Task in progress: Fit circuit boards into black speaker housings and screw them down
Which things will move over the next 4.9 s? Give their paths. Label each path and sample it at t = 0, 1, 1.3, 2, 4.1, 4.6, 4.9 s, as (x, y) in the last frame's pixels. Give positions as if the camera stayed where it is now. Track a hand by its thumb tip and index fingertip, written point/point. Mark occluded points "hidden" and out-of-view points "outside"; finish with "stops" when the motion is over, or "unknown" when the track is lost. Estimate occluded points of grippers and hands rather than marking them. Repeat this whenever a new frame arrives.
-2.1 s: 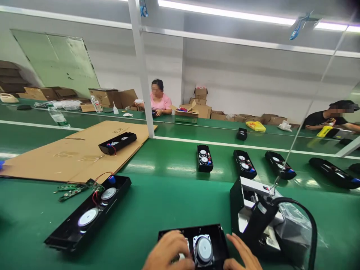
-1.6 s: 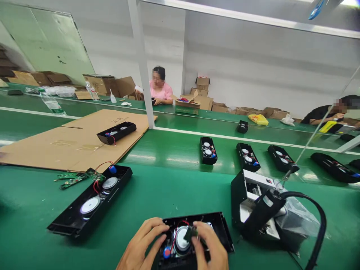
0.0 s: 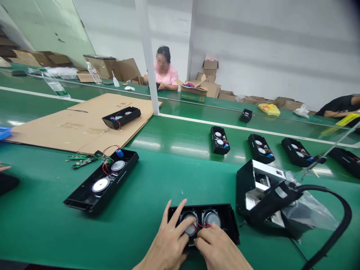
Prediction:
black speaker housing: (202, 227) (202, 210) (202, 210) (204, 214) (201, 218) stops
right hand: (203, 240)/(199, 251) (197, 222)/(192, 217) (197, 222)/(194, 219) (200, 231)/(191, 225) unknown

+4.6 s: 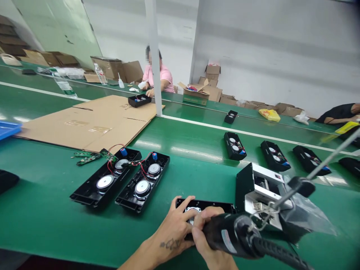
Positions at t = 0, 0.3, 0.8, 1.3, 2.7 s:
black speaker housing: (204, 219) (204, 218) (210, 222) (206, 221) (204, 221)
black corded electric screwdriver: hidden hidden (344, 224) (316, 239) (269, 254)
left hand: (194, 237)/(202, 231) (190, 228)/(201, 223) (195, 238)/(201, 229) (213, 245)/(215, 231) (219, 237)/(211, 240)

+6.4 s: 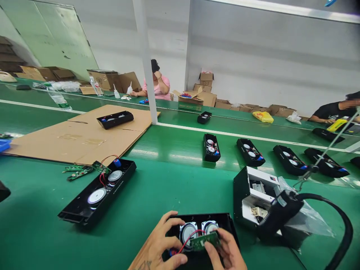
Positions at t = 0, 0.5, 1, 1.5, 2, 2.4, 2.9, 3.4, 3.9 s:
black speaker housing: (200, 240) (198, 236) (200, 235) (201, 226) (200, 229) (203, 227) (204, 226) (208, 236) (210, 233)
black corded electric screwdriver: (278, 214) (278, 214) (278, 214) (278, 214) (278, 214) (278, 214) (278, 214) (282, 214) (352, 239)
left hand: (181, 257)/(180, 254) (180, 254)/(182, 244) (192, 260)/(186, 254) (188, 260)/(190, 247) (193, 245)/(185, 232) (194, 245)/(185, 230) (195, 246)/(185, 233) (194, 266)/(185, 254) (200, 267)/(186, 254)

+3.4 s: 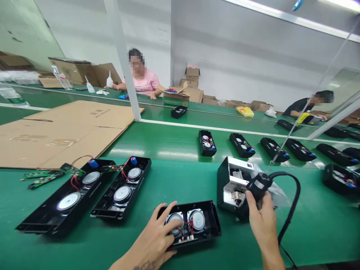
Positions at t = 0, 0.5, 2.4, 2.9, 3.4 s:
black corded electric screwdriver: (254, 195) (300, 207) hidden (301, 213) (259, 206)
left hand: (179, 254)/(170, 245) (184, 253)/(170, 244) (180, 242)/(182, 238) (171, 249)/(177, 235) (197, 254)/(191, 235)
right hand: (248, 192)/(257, 188) (263, 189)/(274, 191) unknown

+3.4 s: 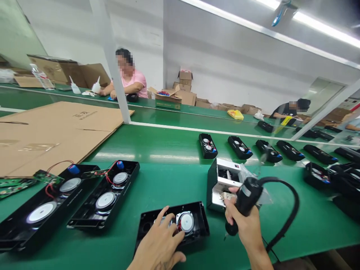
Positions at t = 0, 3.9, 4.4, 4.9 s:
black speaker housing: (172, 227) (179, 143) stops
black speaker housing: (107, 195) (142, 204) (169, 234) (166, 236)
black corded electric screwdriver: (244, 204) (238, 194) stops
green circuit board: (93, 174) hidden hidden (173, 232)
left hand: (185, 258)/(179, 239) (153, 214)/(150, 216) (148, 219)/(156, 216) (148, 248)/(154, 235)

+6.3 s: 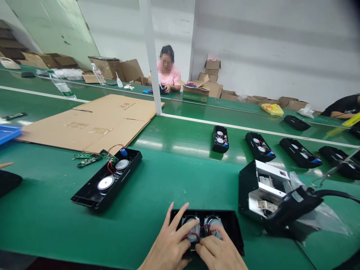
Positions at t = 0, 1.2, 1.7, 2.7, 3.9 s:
black speaker housing: (206, 234) (205, 214) (204, 213) (204, 213) (205, 223)
black corded electric screwdriver: (291, 210) (291, 210) (291, 210) (291, 210) outside
left hand: (192, 253)/(187, 247) (201, 225)/(189, 216) (197, 227)/(186, 214) (195, 233)/(187, 217) (196, 248)/(188, 237)
right hand: (199, 244)/(196, 249) (200, 226)/(200, 221) (200, 225)/(193, 220) (196, 228)/(202, 221) (319, 213)/(343, 212)

